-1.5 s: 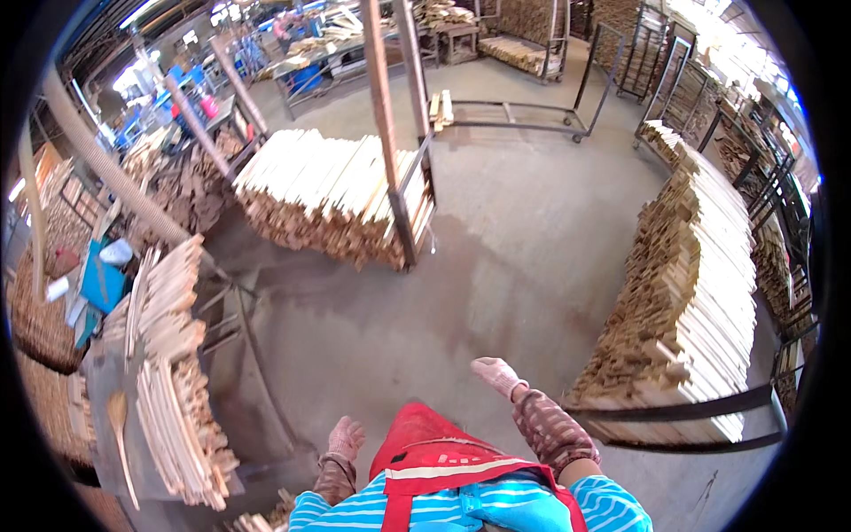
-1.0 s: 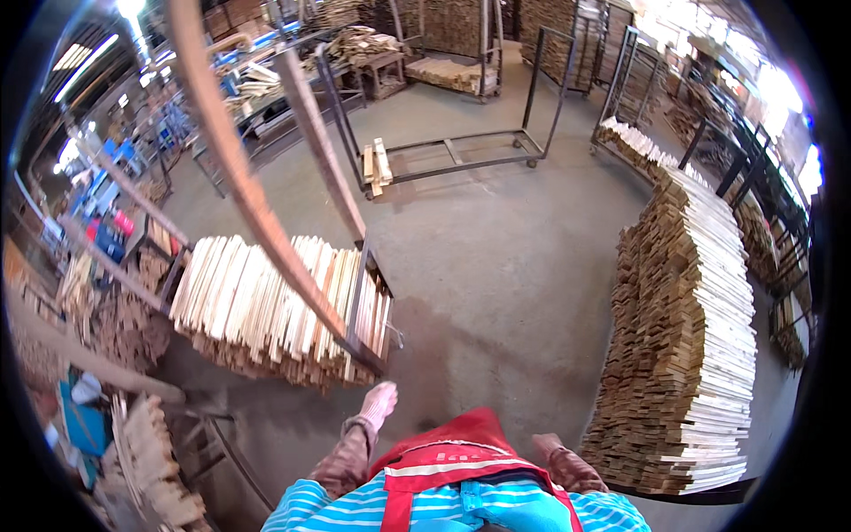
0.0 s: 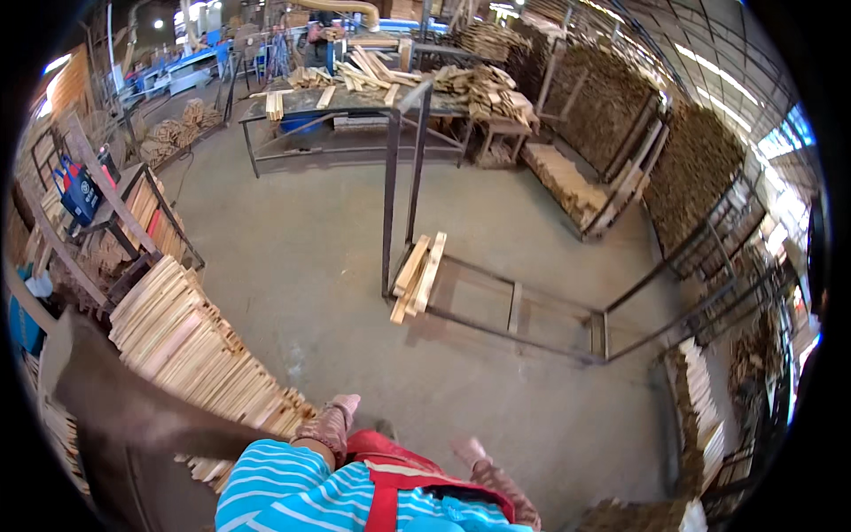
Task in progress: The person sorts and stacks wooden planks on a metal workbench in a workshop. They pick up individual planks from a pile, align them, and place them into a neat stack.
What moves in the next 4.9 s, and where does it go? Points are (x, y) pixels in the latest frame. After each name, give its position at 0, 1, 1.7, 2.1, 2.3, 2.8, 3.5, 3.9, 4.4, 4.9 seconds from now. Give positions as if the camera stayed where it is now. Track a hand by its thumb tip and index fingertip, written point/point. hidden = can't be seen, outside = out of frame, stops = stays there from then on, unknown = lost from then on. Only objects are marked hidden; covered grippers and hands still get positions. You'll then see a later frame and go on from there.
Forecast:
light tan wooden plank: hidden hidden hidden (364, 75) (364, 75) (364, 75) (361, 73) (358, 75) (336, 90) (329, 107)
left hand: (363, 397)/(358, 401) (272, 301)/(272, 306) (275, 189)/(273, 192) (279, 195)/(278, 196) (286, 165)/(281, 163) (323, 113)/(312, 115) (326, 117)/(319, 118) (330, 113)/(327, 118) (336, 98)/(338, 105) (329, 114)/(324, 120)
right hand: (455, 450)/(455, 449) (343, 255)/(340, 252) (344, 192)/(345, 196) (339, 143)/(342, 150) (339, 132)/(341, 139) (364, 116)/(368, 120) (383, 96)/(384, 93) (368, 93)/(366, 98) (343, 107)/(341, 110) (372, 92)/(373, 90)

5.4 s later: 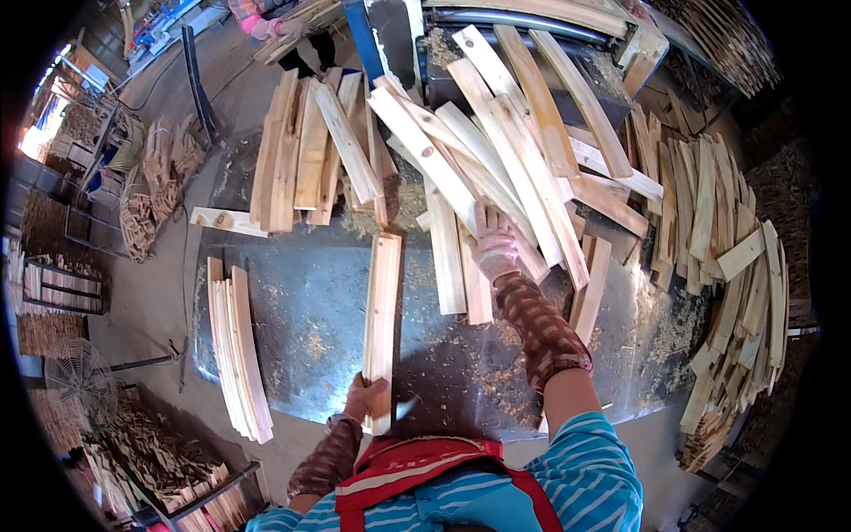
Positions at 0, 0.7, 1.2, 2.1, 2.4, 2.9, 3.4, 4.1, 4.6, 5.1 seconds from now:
pale wooden plank: (382, 329) (376, 335) (394, 344) (374, 334) stops
light tan wooden plank: (383, 329) (381, 333) (402, 342) (539, 407) (624, 370) stops
pale plank with a dark knot: (428, 160) (410, 344) (411, 343) (551, 408) (632, 372) stops
orange-brown wooden plank: (536, 100) (536, 100) (536, 100) (536, 100) (536, 100) (536, 95) (536, 207) (491, 308) (379, 319) (396, 322)
cream wooden plank: (581, 100) (581, 100) (581, 100) (581, 100) (581, 100) (581, 100) (561, 182) (429, 290) (358, 322) (369, 331)
long pale wooden plank: (543, 189) (543, 189) (543, 189) (543, 189) (543, 189) (543, 189) (543, 189) (543, 189) (552, 210) (642, 370)
left hand: (385, 380)/(374, 374) (386, 373)/(380, 375) (405, 389)/(401, 380) (451, 376)/(445, 362) (548, 332)/(533, 310) (521, 145)/(514, 142) (525, 305)/(534, 300) (428, 410)/(426, 395) (387, 413)/(359, 388) (485, 273)/(471, 241)
right hand: (477, 232)/(484, 197) (459, 407)/(464, 373) (403, 377)/(425, 364) (542, 441)/(548, 425) (606, 409)/(620, 401) (643, 257)/(667, 231) (566, 273)/(568, 240) (548, 303)/(560, 287) (579, 270)/(575, 263) (623, 418)/(622, 411)

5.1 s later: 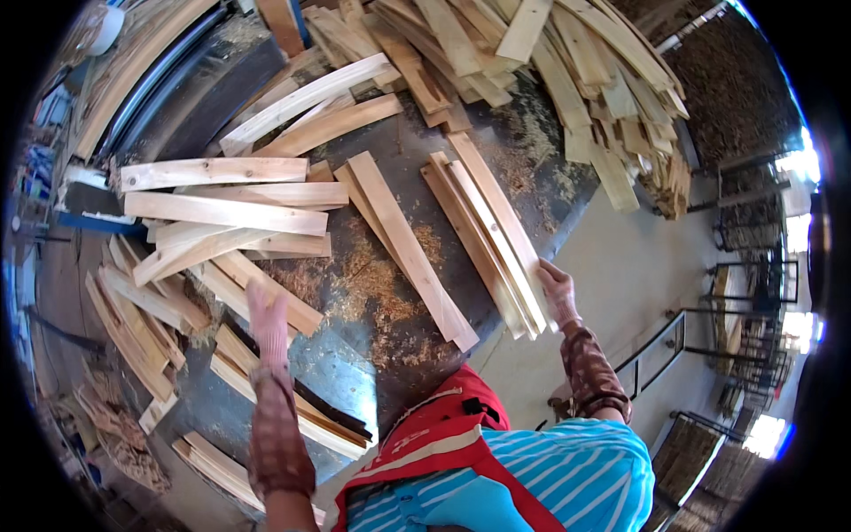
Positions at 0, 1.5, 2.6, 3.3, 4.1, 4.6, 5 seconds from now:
pale wooden plank: (282, 410) (282, 410) (282, 410) (290, 399) (281, 378) (294, 374) (299, 380)
orange-brown wooden plank: (293, 386) (293, 386) (293, 386) (293, 386) (290, 362) (302, 358) (308, 363)
cream wooden plank: (287, 399) (287, 399) (287, 399) (296, 391) (289, 365) (300, 361) (306, 367)
whitish wooden plank: (226, 211) (227, 361) (272, 319) (290, 392) (289, 364) (301, 360) (308, 365)
knotty pale wooden plank: (213, 172) (213, 172) (282, 216) (271, 378) (287, 368) (298, 368) (304, 373)
left hand: (281, 293)/(257, 278) (319, 379)/(305, 376) (317, 357)/(278, 355) (320, 406)/(314, 416) (338, 389)/(317, 399) (346, 392)/(336, 394) (349, 393)/(326, 389)
right hand: (537, 270)/(534, 262) (315, 375)/(299, 331) (331, 200)/(315, 175) (308, 396)/(312, 378) (321, 380)/(323, 370) (347, 382)/(350, 368) (354, 385)/(362, 377)

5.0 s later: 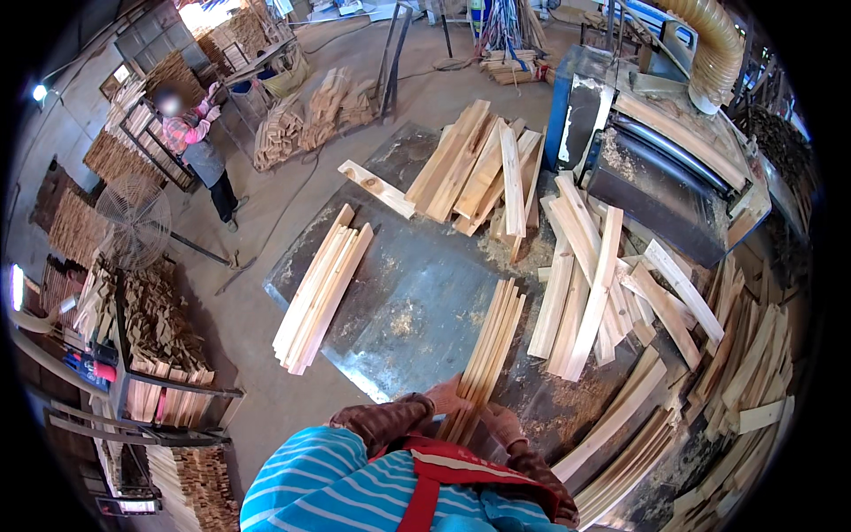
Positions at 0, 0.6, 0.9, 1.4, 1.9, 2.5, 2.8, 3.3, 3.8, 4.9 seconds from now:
smooth light wooden plank: (593, 293) (593, 293) (593, 293) (593, 293) (604, 293) (583, 359) (579, 366) (579, 365) (586, 354) (473, 276)
tan plank with a small knot: (551, 303) (551, 303) (551, 303) (551, 303) (575, 298) (492, 331) (462, 335) (457, 351) (475, 344) hidden
left hand: (472, 406)/(462, 380) (518, 163)/(520, 140) (687, 283)/(701, 256) (547, 347)/(536, 333) (583, 321)/(577, 322) (462, 385)/(461, 382) (428, 403)/(432, 397) (433, 409)/(436, 398) (445, 420)/(443, 407) (499, 366)/(501, 353)
right hand: (482, 408)/(484, 412) (475, 404)/(477, 404) (502, 398)/(506, 388) (571, 345)/(593, 338) (592, 371)/(590, 367) (562, 417)/(556, 418) (571, 408)/(564, 407) (572, 401)/(570, 398) (553, 405)/(568, 397) (472, 400)/(501, 373)

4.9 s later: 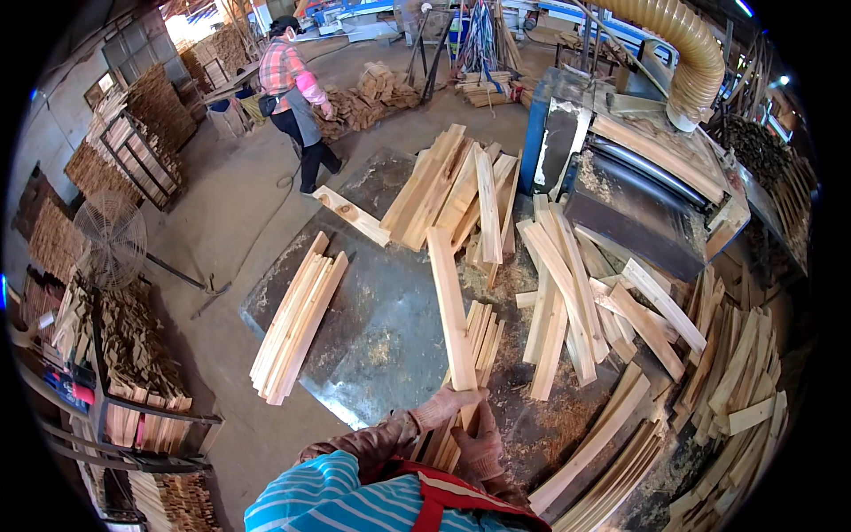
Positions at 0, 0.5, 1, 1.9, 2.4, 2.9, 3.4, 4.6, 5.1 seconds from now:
smooth light wooden plank: (452, 309) (434, 248) (403, 163) (409, 139) (409, 139) (409, 143) (281, 212) (470, 355) (471, 339)
left hand: (481, 395)/(482, 381) (445, 294)/(450, 302) (412, 157)/(413, 168) (410, 129)/(414, 144) (414, 132)/(417, 147) (415, 138)/(418, 151) (286, 213)/(291, 221) (436, 354)/(446, 353) (419, 369)/(418, 368)
right hand: (455, 428)/(484, 400) (477, 433)/(489, 419) (476, 437)/(474, 438) (478, 434)/(476, 423) (476, 431)/(474, 424) (476, 431)/(475, 426) (480, 442)/(481, 441) (486, 459)/(492, 452) (581, 344)/(606, 328)

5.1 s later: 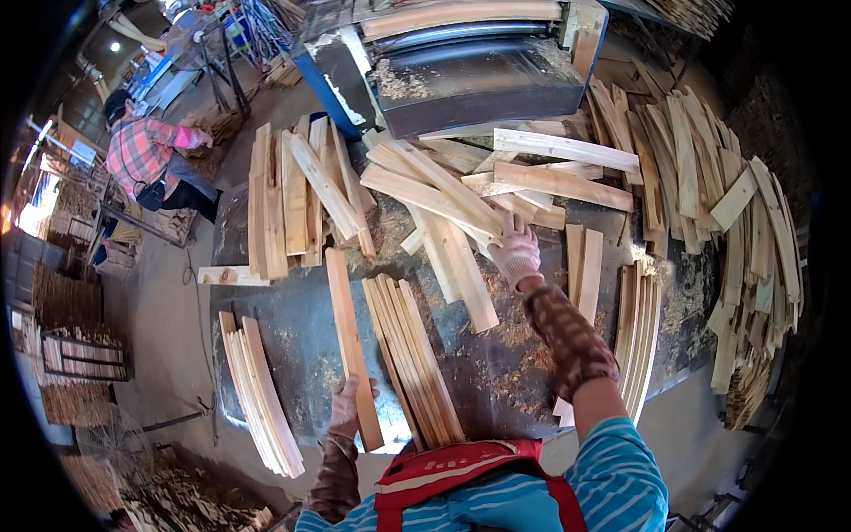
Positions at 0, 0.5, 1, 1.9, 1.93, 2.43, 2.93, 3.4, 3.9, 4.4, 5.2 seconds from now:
light tan wooden plank: (629, 339) (629, 339) (629, 339) (629, 339) (629, 339) (612, 345) (639, 338) (644, 336) stops
pale plank with a dark knot: (640, 342) (640, 342) (640, 342) (640, 342) (640, 342) (627, 344) (651, 336) (656, 336) stops
long pale wooden plank: (650, 346) (650, 346) (650, 346) (650, 346) (650, 346) (641, 343) (663, 334) (667, 335) stops
smooth light wooden plank: (352, 346) (422, 296) (485, 281) (648, 338) (650, 341) (647, 338) (668, 327) hidden hidden hidden hidden
beige wooden plank: (448, 189) (444, 285) (494, 274) (656, 341) (658, 344) (655, 337) (675, 328) hidden hidden hidden hidden
pair of pale wooden planks: (425, 202) (425, 202) (425, 202) (425, 202) (425, 202) (425, 202) (425, 202) (425, 202) (425, 202) (438, 209) (450, 206)
narrow tan wooden plank: hidden hidden hidden hidden hidden (428, 254) (428, 254) (428, 254) (428, 254) (428, 254) (414, 227)
left hand: (358, 379)/(361, 374) (439, 347)/(439, 341) (507, 383)/(480, 339) (577, 395)/(567, 384) (577, 394)/(568, 385) (613, 379)/(599, 375) (619, 391)/(622, 394) (183, 504)/(185, 519) (319, 418)/(317, 411) (411, 261)/(391, 252) (451, 276)/(442, 273)
right hand: (494, 245)/(509, 213) (466, 373)/(474, 346) (472, 398)/(480, 372) (634, 406)/(641, 386) (633, 406)/(640, 386) (632, 403)/(639, 385) (628, 370)/(658, 352) (615, 336)/(646, 310) (509, 325)/(521, 287) (496, 258)/(511, 225) (494, 283)/(501, 261)

